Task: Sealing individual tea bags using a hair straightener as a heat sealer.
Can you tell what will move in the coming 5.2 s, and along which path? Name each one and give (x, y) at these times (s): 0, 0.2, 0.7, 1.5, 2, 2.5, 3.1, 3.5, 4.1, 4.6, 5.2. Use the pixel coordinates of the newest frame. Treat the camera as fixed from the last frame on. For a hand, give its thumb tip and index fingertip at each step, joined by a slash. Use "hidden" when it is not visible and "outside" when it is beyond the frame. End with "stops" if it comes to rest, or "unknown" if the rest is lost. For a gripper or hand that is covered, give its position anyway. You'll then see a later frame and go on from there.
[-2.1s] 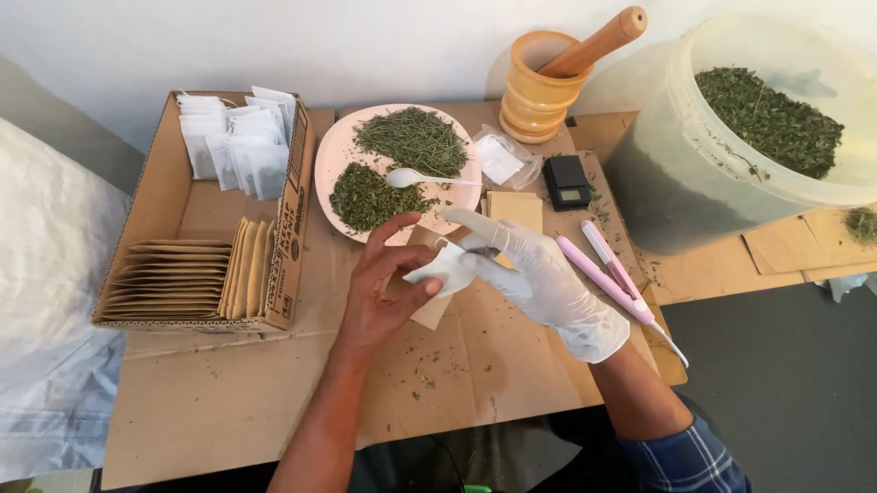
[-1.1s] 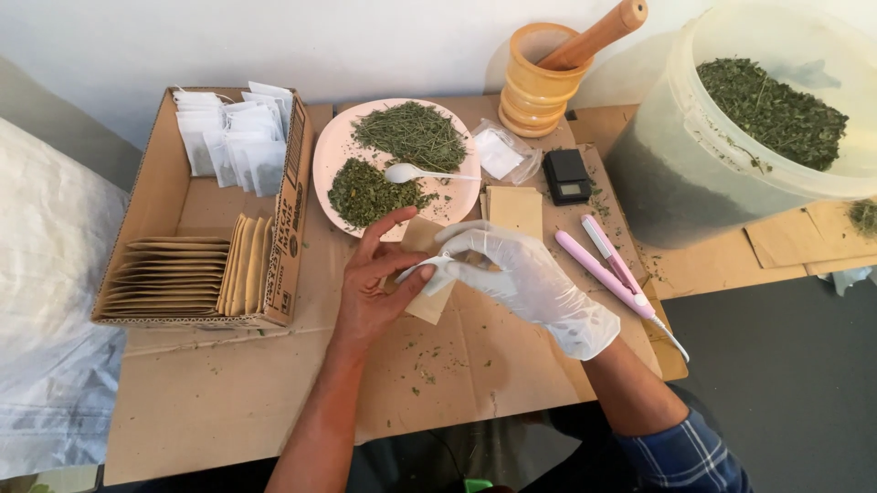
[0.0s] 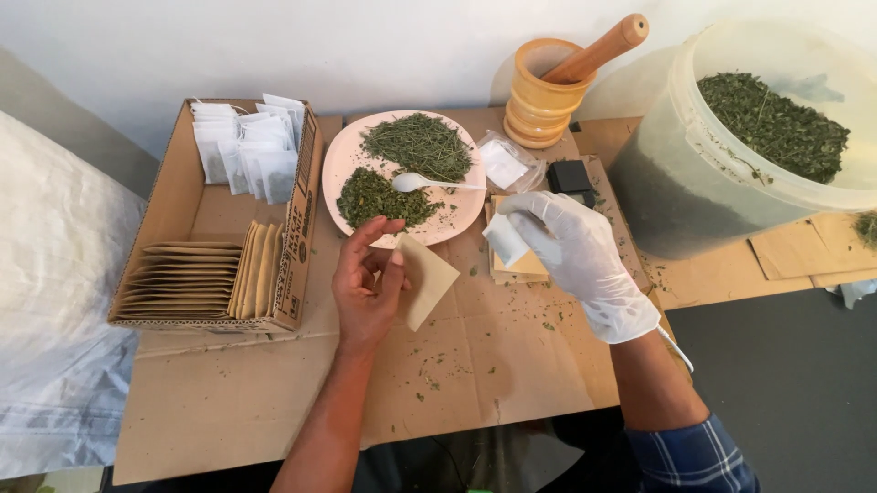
white tea bag: (504, 240) (488, 253) (458, 255) (469, 275) (483, 296) (495, 314) hidden hidden hidden hidden (496, 255)
brown kraft paper pouch: (425, 281) (426, 282) (436, 286) (439, 271) (445, 285) (467, 300) (469, 309) (467, 308) (466, 309) (466, 305) (443, 286)
left hand: (396, 255)/(382, 221) (400, 255)/(389, 222) (412, 261)/(407, 232) (465, 287)/(451, 239) (473, 296)/(455, 252) (477, 316)/(483, 270) (490, 329)/(488, 260) (498, 332)/(482, 262) (494, 330)/(487, 269) (490, 322)/(485, 262) (475, 296)/(445, 240)
right hand: (511, 216)/(503, 202) (491, 238)/(482, 224) (465, 258)/(449, 251) (450, 265)/(460, 260) (457, 267)/(463, 282) (477, 290)/(480, 281) (481, 306)/(492, 300) (496, 298)/(502, 290) (496, 298)/(497, 289) (468, 281)/(468, 271) (495, 258)/(482, 245)

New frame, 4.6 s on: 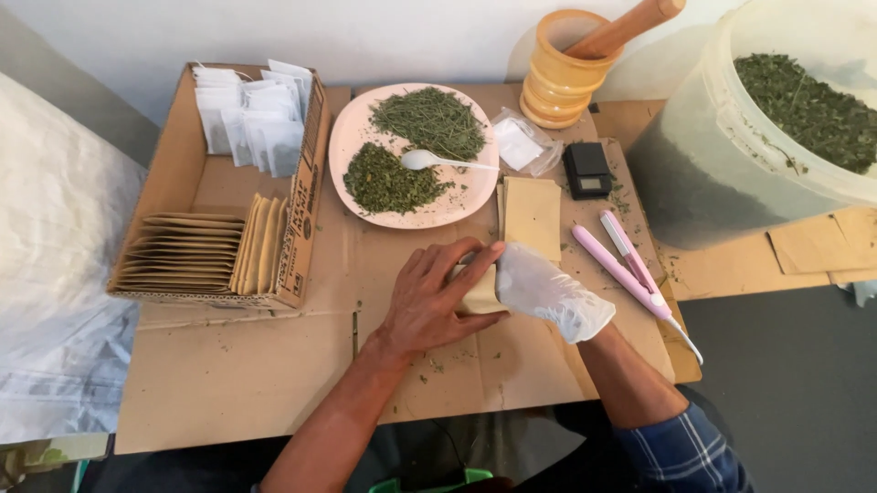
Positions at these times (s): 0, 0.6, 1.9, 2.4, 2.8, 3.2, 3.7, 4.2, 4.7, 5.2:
white tea bag: hidden (514, 239) (477, 241) (466, 235) (462, 238) (462, 245) hidden hidden hidden hidden
brown kraft paper pouch: (480, 289) (457, 269) (459, 264) (450, 257) (450, 258) (454, 261) (447, 261) (471, 216) (455, 249) (453, 261)
left hand: (503, 307)/(503, 246) (488, 281)/(461, 221) (502, 294)/(453, 205) (486, 273)/(445, 211) (482, 271)/(448, 219) (483, 267)/(454, 226) (472, 269)/(454, 234) (446, 245)/(444, 210) (451, 259)/(458, 253) (468, 282)/(474, 257)
right hand: (481, 264)/(480, 254) (514, 241)/(500, 228) (484, 248)/(469, 240) (467, 250)/(468, 219) (465, 250)/(469, 236) (473, 257)/(467, 245) (441, 280)/(449, 256) (498, 229)/(496, 207) (474, 265)/(453, 237) (475, 293)/(451, 270)

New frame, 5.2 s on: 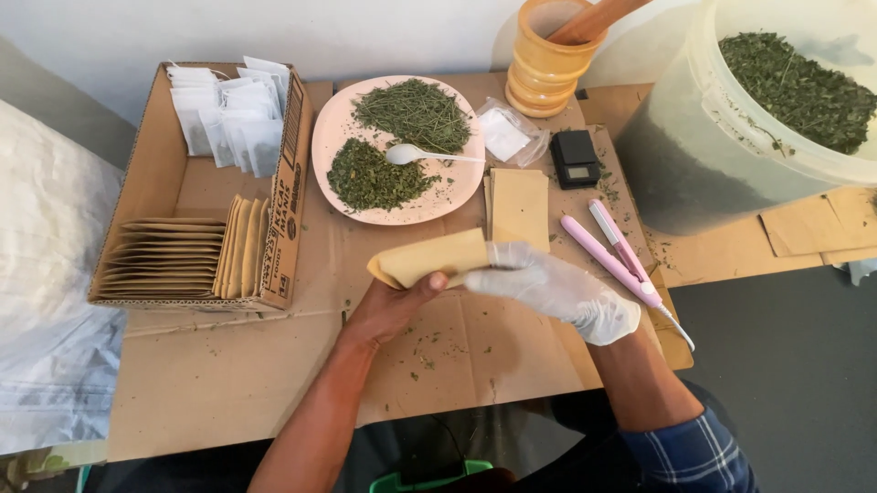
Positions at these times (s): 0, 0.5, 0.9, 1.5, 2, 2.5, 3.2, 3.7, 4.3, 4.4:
brown kraft paper pouch: (430, 257) (440, 243) (429, 257) (425, 225) (423, 236) (435, 242) (439, 229) (430, 214) (459, 244) (458, 258)
left hand: (447, 277)/(454, 252) (424, 264)/(425, 251) (438, 276)/(438, 250) (446, 263)/(453, 257) (452, 271)/(449, 263) (413, 253)/(417, 254) (426, 243)/(430, 232) (420, 238)/(409, 221) (455, 260)/(451, 243) (432, 249)/(441, 238)
right hand: (450, 288)/(426, 266) (465, 266)/(440, 243) (462, 286)/(433, 253) (449, 257)/(435, 256) (447, 255)/(434, 254) (438, 248)/(428, 245) (471, 243)/(478, 232) (500, 207)/(513, 168) (473, 237)/(484, 231) (464, 241)/(475, 238)

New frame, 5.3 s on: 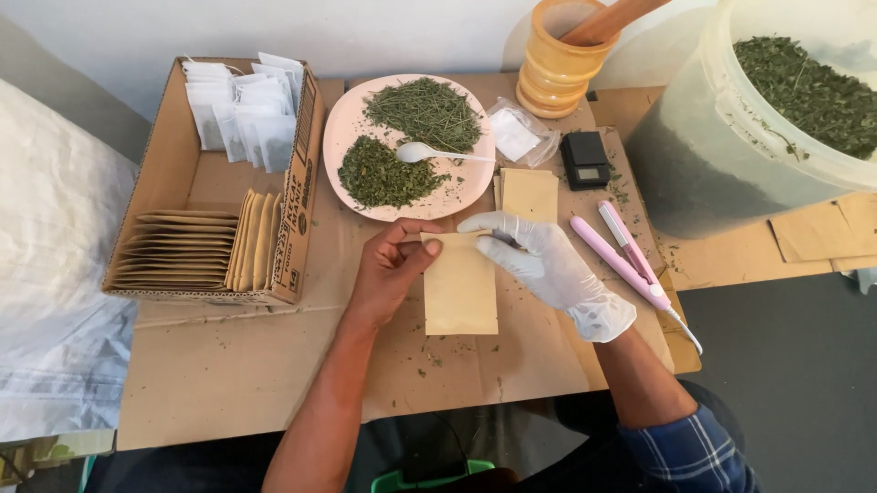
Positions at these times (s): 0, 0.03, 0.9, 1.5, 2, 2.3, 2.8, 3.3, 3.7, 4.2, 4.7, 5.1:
left hand: (435, 245)/(439, 231) (435, 245)/(439, 230) (438, 246)/(441, 230) (427, 243)/(431, 238) (437, 251)/(448, 251) (442, 256)/(461, 257) (442, 257)/(451, 251) (438, 244)/(452, 249) (449, 252)/(454, 245) (453, 262)/(455, 237) (448, 253)/(452, 241) (431, 241)/(438, 239)
right hand: (479, 244)/(467, 225) (479, 243)/(467, 225) (478, 238)/(468, 222) (474, 245)/(462, 232) (480, 248)/(481, 235) (479, 238)/(479, 242) (471, 257)/(467, 248) (471, 257)/(465, 246) (469, 256)/(466, 244) (473, 250)/(470, 241) (468, 253)/(476, 266) (464, 250)/(466, 258)

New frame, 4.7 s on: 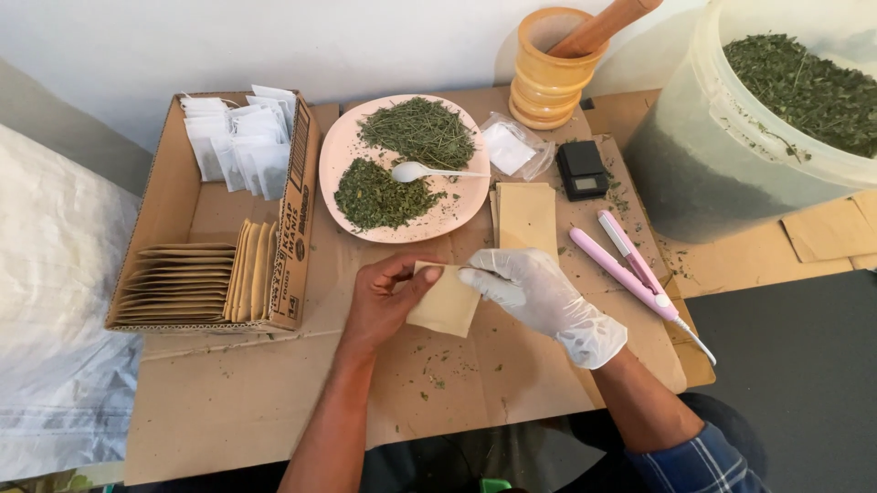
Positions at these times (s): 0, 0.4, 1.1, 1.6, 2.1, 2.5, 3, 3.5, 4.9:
brown kraft paper pouch: (445, 299) (439, 305) (453, 272) (447, 253) (447, 255) (458, 266) (478, 289) (478, 290) (462, 298)
pink hair straightener: (628, 268) (628, 268) (628, 268) (620, 257) (634, 254) (566, 280) (528, 284) (526, 280) (498, 276)
left hand: (442, 273)/(446, 261) (425, 262)/(433, 259) (459, 288)/(459, 269) (444, 266)/(447, 250) (449, 274)/(446, 258) (457, 285)/(456, 266) (481, 305)/(481, 289) (476, 305)/(480, 288) (459, 285)/(457, 263)
right hand: (462, 273)/(472, 284) (459, 269)/(462, 277) (490, 240)/(484, 244) (600, 243)/(643, 250) (617, 272)/(639, 243) (555, 308)/(566, 250) (522, 314)/(524, 263) (522, 300)/(523, 262) (494, 291)/(499, 253)

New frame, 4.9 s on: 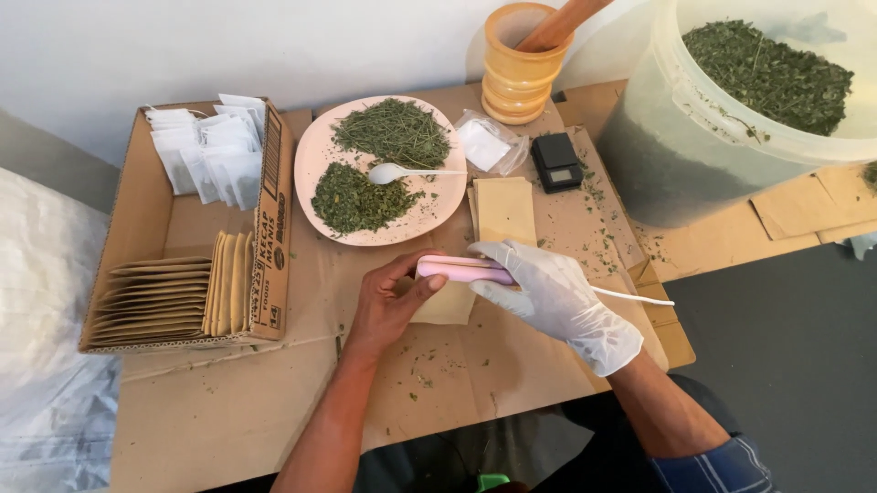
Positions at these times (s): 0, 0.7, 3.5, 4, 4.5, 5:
brown kraft paper pouch: (445, 296) (440, 290) (444, 280) (445, 273) stops
pink hair straightener: (480, 271) (469, 260) (474, 253) stops
right hand: (477, 287)/(480, 248) (467, 274)/(469, 246) (473, 264)/(480, 237) stops

